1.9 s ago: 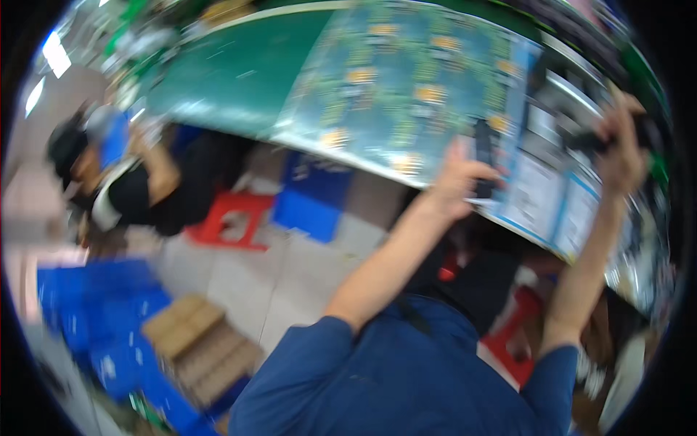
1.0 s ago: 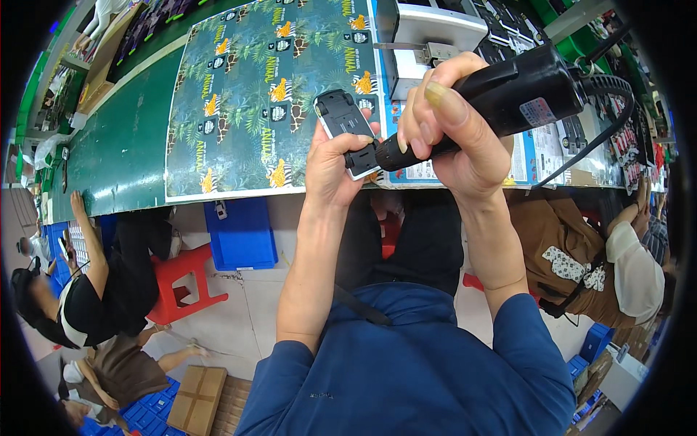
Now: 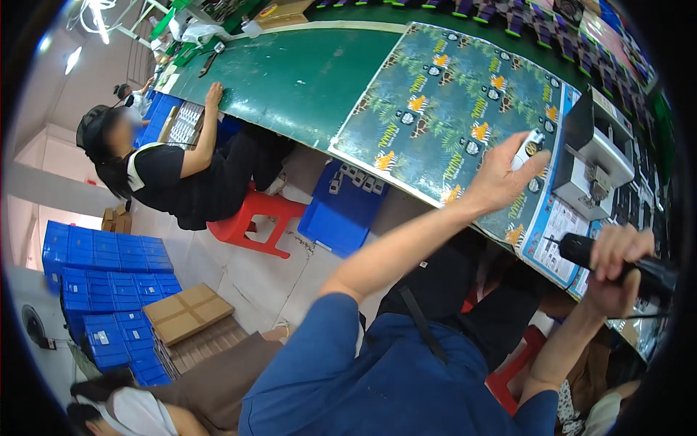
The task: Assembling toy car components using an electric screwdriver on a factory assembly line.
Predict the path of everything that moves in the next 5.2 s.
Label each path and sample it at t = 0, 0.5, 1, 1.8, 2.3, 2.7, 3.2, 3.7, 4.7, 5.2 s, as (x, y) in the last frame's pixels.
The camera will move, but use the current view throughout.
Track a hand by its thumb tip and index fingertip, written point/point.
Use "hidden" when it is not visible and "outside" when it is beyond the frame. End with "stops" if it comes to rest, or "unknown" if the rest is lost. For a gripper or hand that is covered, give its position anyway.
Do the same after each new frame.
black electric screwdriver: (621, 265) (630, 269) (642, 329) hidden hidden (664, 205) (644, 170) (648, 225) (611, 200) (655, 230)
white toy car with black underside: (527, 150) (314, 87) (276, 80) hidden hidden hidden hidden hidden hidden hidden
white toy car with black underside: hidden hidden hidden (632, 278) (553, 242) (504, 205) (504, 205) (511, 217) (513, 222) (510, 210)
left hand: (545, 169)/(532, 143) (354, 114)/(329, 77) (404, 154)/(405, 135) (633, 284)/(629, 256) (564, 244)/(565, 228) (508, 182)/(513, 184) (509, 183)/(515, 184) (522, 203)/(524, 196) (530, 209)/(531, 197) (516, 209)/(519, 182)
right hand: (633, 281)/(630, 255) (642, 275)/(639, 259) (623, 339)/(628, 316) unknown

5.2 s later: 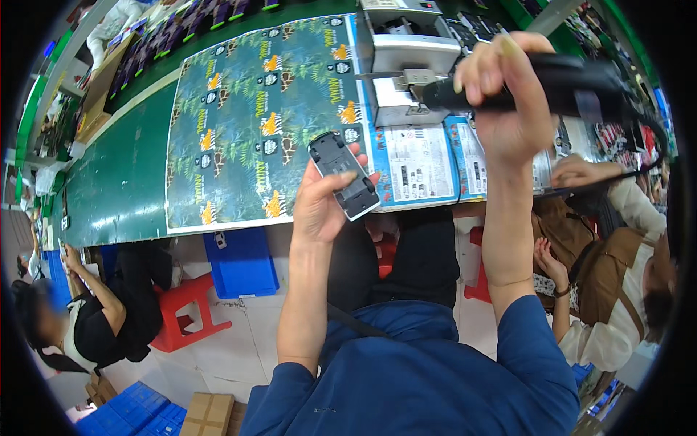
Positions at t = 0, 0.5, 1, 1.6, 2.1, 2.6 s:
black electric screwdriver: (523, 87) (517, 55) (488, 66) (468, 145) (479, 152) (476, 157)
left hand: (347, 172)/(339, 142) (349, 187)/(335, 133) (356, 181)/(330, 131) (352, 173)/(331, 130) (356, 170)/(346, 133) (350, 157)/(354, 133)
right hand: (503, 57)/(491, 50) (478, 45)/(482, 51) (450, 39)/(447, 50) (405, 163)/(408, 150) (404, 200)/(421, 169) (433, 202)/(429, 165)

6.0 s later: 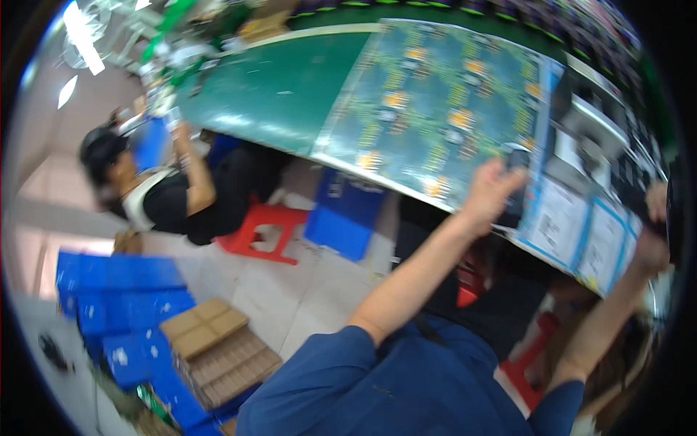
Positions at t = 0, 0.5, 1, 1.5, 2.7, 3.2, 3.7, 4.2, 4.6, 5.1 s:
black electric screwdriver: hidden (655, 181) (612, 150) (627, 187) (604, 185) (644, 161) (634, 194) (605, 209) (612, 208) (615, 230)
white toy car with black underside: (512, 187) (573, 191) (571, 192) (568, 188) (559, 177) (556, 189) (535, 185) (530, 186) (535, 185) (556, 192)
left hand: (520, 171)/(522, 172) (509, 172)/(513, 170) (507, 166)/(511, 165) (517, 182)/(520, 172) (520, 192)/(523, 184) (494, 192)/(494, 149) (496, 178)/(489, 144) (497, 181)/(490, 147) (499, 182)/(494, 143) (504, 185)/(501, 151)

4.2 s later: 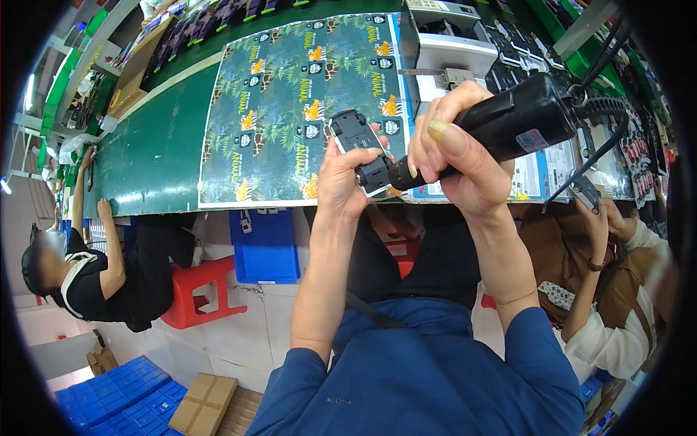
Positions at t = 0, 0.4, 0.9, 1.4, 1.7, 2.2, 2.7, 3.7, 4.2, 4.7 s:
black electric screwdriver: (490, 129) (498, 124) (513, 146) (511, 158) (531, 160) (564, 184) (635, 242) (547, 67) (498, 48) (538, 87)
white toy car with black underside: (360, 152) (372, 146) (387, 144) (295, 108) (218, 134) (110, 172) (110, 172) hidden hidden hidden
white toy car with black underside: hidden hidden hidden hidden hidden hidden (533, 146) (392, 173) (396, 159) (405, 160)
left hand: (376, 151)/(359, 120) (379, 151)/(363, 115) (383, 152)/(371, 120) (381, 116)/(372, 105) (274, 143)/(257, 108) (261, 155)/(243, 140) (531, 145)/(502, 139) (397, 166)/(398, 151) (395, 139)/(402, 137) (406, 138)/(407, 133)
right hand: (438, 137)/(439, 129) (437, 137)/(440, 127) (460, 190)/(461, 159) (537, 194)/(512, 150) (570, 167)/(550, 145) (592, 200)/(576, 173) (626, 284)/(629, 249) (514, 30)/(520, 41) (460, 10)/(468, 35) (513, 40)/(508, 51)

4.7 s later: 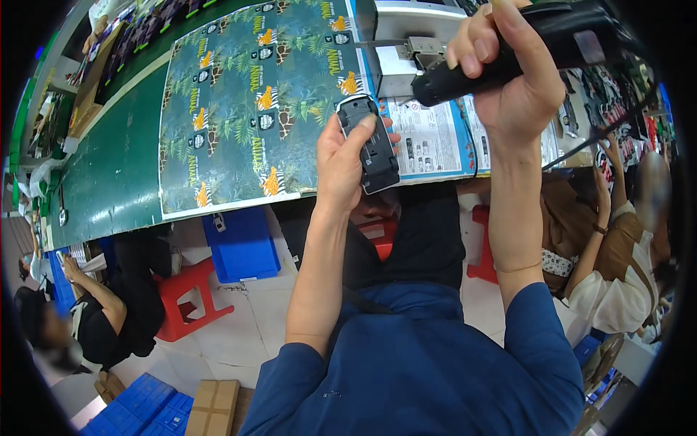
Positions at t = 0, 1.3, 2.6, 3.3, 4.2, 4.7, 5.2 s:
black electric screwdriver: (517, 52) (475, 65) (489, 98) (479, 103) (532, 141) (615, 217) (618, 235)
white toy car with black underside: (368, 144) (369, 155) (345, 139) (343, 139) (152, 153) (64, 210) (64, 210)
white toy car with black underside: hidden hidden hidden hidden hidden (556, 118) (533, 120)
left hand: (367, 120)/(368, 114) (375, 124)/(375, 117) (359, 136)/(339, 97) (352, 130)/(354, 99) (188, 179)/(150, 146) (438, 148)/(433, 127) (516, 128)/(498, 96)
right hand: outside/(479, 13) (375, 68)/(401, 68) (420, 100)/(422, 98) (392, 142)/(413, 126) (570, 147)/(544, 124) (619, 280)/(617, 234) (630, 261)/(626, 235)

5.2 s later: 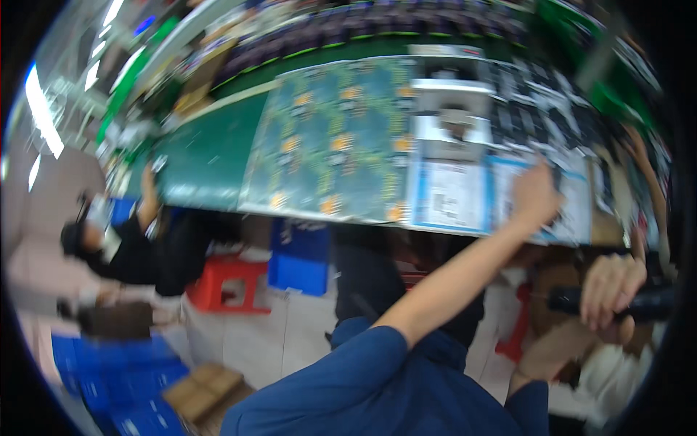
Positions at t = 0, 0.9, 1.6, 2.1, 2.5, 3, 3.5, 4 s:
black electric screwdriver: (610, 302) (495, 113) (483, 95) (474, 84) (494, 94) (492, 87) (493, 85) (486, 87)
white toy car with black underside: (551, 185) (319, 197) (342, 178) (348, 173) (346, 214) (345, 211) (348, 209) (347, 206)
left hand: (552, 196)/(538, 163) (391, 178)/(395, 173) (387, 187)/(389, 176) (386, 190)/(389, 175) (411, 183)/(409, 172) (412, 180)/(411, 172) (410, 184)/(411, 171) (407, 186)/(409, 171)
right hand: (619, 333)/(620, 304) (507, 91)/(501, 92) (468, 77)/(463, 69) (439, 73)/(443, 72) (489, 69)/(481, 60) (480, 66)/(475, 67) (470, 76)/(469, 75) (466, 68)/(466, 70)

